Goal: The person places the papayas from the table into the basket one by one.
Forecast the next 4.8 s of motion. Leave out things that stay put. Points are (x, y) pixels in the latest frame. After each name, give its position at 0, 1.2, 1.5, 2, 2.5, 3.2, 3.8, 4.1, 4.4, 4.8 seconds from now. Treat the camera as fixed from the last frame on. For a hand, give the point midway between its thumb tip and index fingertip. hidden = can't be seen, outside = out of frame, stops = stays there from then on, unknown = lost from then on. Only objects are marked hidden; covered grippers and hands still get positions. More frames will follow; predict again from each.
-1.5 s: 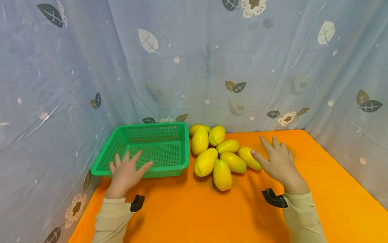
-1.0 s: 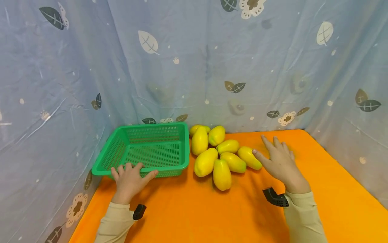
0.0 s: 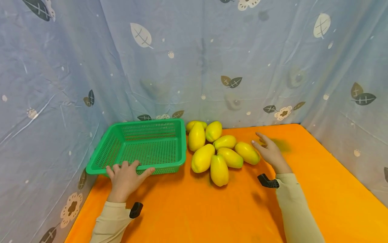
yellow papaya: (247, 153) (221, 122) (163, 137) (155, 160) (162, 158) stops
right hand: (255, 136) (224, 117) (164, 131) (151, 158) (163, 142) (263, 127) (247, 135) (230, 151) (228, 154) (231, 150)

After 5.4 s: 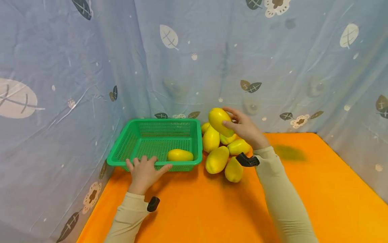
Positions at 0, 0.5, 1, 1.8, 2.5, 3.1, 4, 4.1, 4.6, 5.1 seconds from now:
yellow papaya: (221, 122) (178, 146) (178, 145) (181, 137) stops
yellow papaya: (234, 169) (234, 169) (234, 169) (234, 169) (234, 169) (234, 169) (235, 168) (235, 168) (243, 152) (198, 130)
right hand: (223, 115) (177, 140) (178, 141) (200, 127) (267, 140) (253, 147) (235, 160) (235, 160) (244, 142) (199, 120)

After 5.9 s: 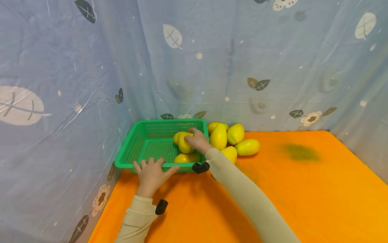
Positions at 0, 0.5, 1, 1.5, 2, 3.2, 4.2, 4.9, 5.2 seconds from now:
yellow papaya: (247, 147) (247, 147) (247, 147) (247, 147) (247, 147) (249, 143) (187, 145) (181, 146) (166, 150)
right hand: (187, 133) (193, 129) (255, 120) (274, 136) (264, 140) (252, 136) (184, 136) (188, 136) (209, 122)

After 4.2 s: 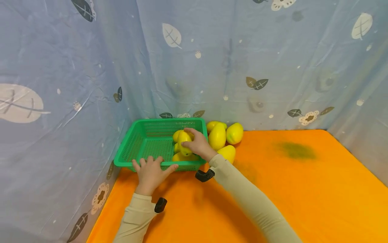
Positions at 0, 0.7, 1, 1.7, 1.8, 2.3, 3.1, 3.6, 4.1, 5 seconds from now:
yellow papaya: (186, 143) (180, 145) (166, 148) stops
yellow papaya: (225, 157) (225, 157) (225, 157) (225, 157) (225, 157) (225, 157) (224, 160) (224, 160) (228, 149) (182, 143)
right hand: (183, 135) (187, 135) (208, 121) (253, 133) (254, 133) (248, 137) (224, 150) (225, 150) (231, 139) (181, 131)

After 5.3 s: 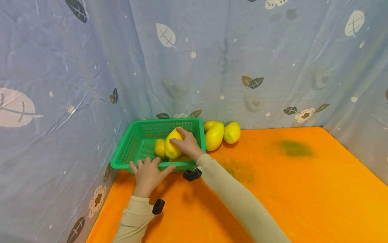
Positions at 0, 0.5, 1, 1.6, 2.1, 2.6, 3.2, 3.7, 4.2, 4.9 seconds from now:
yellow papaya: (174, 144) (155, 144) stops
yellow papaya: (232, 132) (232, 132) (232, 132) (232, 132) (232, 132) (232, 132) (232, 133) (236, 118) (198, 115) (177, 135)
right hand: (174, 133) (191, 123) (249, 117) (264, 128) (257, 129) (237, 123) (239, 126) (243, 111) (205, 108) (181, 128)

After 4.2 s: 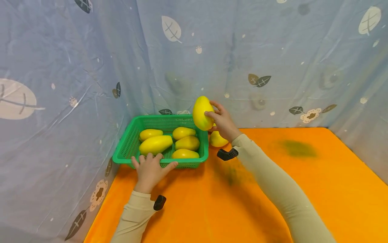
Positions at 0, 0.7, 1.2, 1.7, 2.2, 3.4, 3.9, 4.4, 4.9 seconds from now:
yellow papaya: (203, 113) (181, 133) (165, 146) stops
yellow papaya: (220, 138) (220, 138) (220, 138) (220, 138) (220, 138) (221, 137) (226, 132) (208, 117) (182, 141)
right hand: (209, 105) (184, 126) (185, 129) (185, 129) (215, 110) (226, 129) (233, 124) (214, 107) (184, 131)

